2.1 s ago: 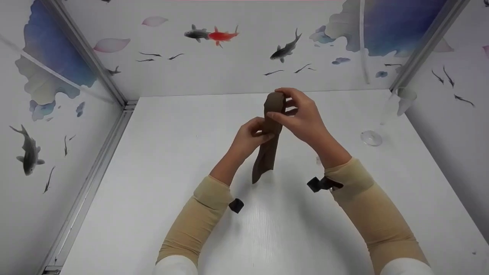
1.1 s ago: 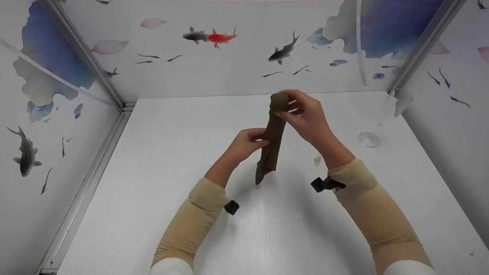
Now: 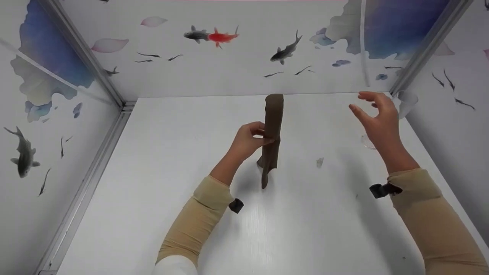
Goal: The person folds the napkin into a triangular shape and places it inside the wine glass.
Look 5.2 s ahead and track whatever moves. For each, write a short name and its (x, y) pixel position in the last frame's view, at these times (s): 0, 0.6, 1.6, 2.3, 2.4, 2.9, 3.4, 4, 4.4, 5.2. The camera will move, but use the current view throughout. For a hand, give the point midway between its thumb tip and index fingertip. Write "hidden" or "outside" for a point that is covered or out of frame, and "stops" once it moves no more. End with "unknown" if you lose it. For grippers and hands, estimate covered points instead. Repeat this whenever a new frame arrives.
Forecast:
brown rolled cloth napkin: (272, 137) hidden (270, 131) (264, 132) (264, 132) (260, 132) (256, 132) (253, 123) (249, 115) (250, 110)
clear wine glass: (400, 109) (400, 109) (387, 113) (381, 119) (379, 120) (358, 124) (327, 128) (291, 131) (280, 133) (278, 138)
right hand: (357, 101) (399, 101) (406, 100) (398, 104) (394, 106) (368, 110) (333, 114) (296, 117) (284, 121) (285, 117)

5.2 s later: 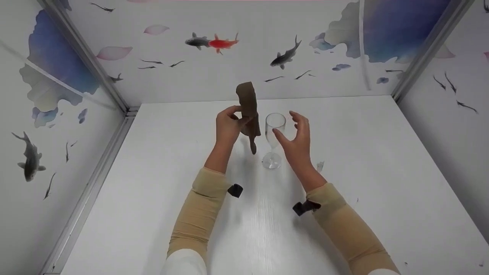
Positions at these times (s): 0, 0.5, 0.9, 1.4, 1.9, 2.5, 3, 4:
brown rolled cloth napkin: (249, 115) (249, 109) (252, 107) (257, 100) (261, 89) (273, 70) (277, 61) (274, 69)
left hand: (254, 114) (255, 110) (257, 103) (258, 99) (261, 97) (271, 92) (276, 86) (276, 90)
right hand: (284, 122) (271, 118) (272, 115) (270, 114) (271, 115) (280, 110) stops

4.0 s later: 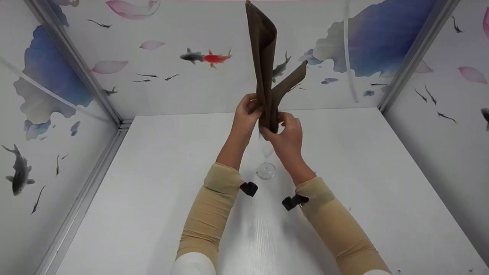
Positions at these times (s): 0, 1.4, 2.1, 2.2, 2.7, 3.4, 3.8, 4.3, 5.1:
brown rolled cloth napkin: (266, 82) (264, 96) (267, 96) (268, 96) (273, 97) (270, 105) (266, 109) stops
left hand: (268, 102) (272, 118) (271, 112) (271, 110) (273, 112) (274, 118) (272, 120) stops
right hand: (272, 122) (275, 128) (275, 121) (276, 120) (277, 121) (278, 127) (276, 129) stops

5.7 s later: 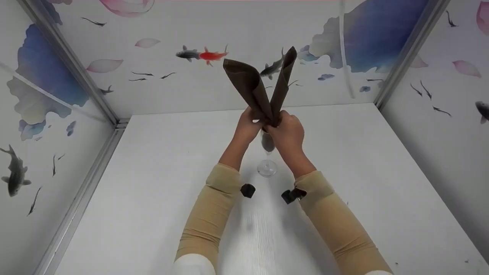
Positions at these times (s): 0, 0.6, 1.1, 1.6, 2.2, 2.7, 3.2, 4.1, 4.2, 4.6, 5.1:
brown rolled cloth napkin: (265, 103) (265, 112) (266, 121) (268, 126) (268, 127) (265, 124) (263, 121) (254, 119) (254, 119) (254, 119) (261, 121)
clear wine glass: (268, 146) (268, 146) (268, 146) (268, 146) (269, 146) (266, 144) (264, 141) stops
left hand: (270, 114) (268, 116) (265, 118) (264, 123) (272, 132) (268, 128) (265, 126) (247, 140) (242, 141) (235, 144) (233, 146)
right hand: (273, 125) (274, 122) (279, 120) (287, 122) (284, 122) (280, 124) (274, 124) (256, 126) (256, 127) (255, 128) (271, 127)

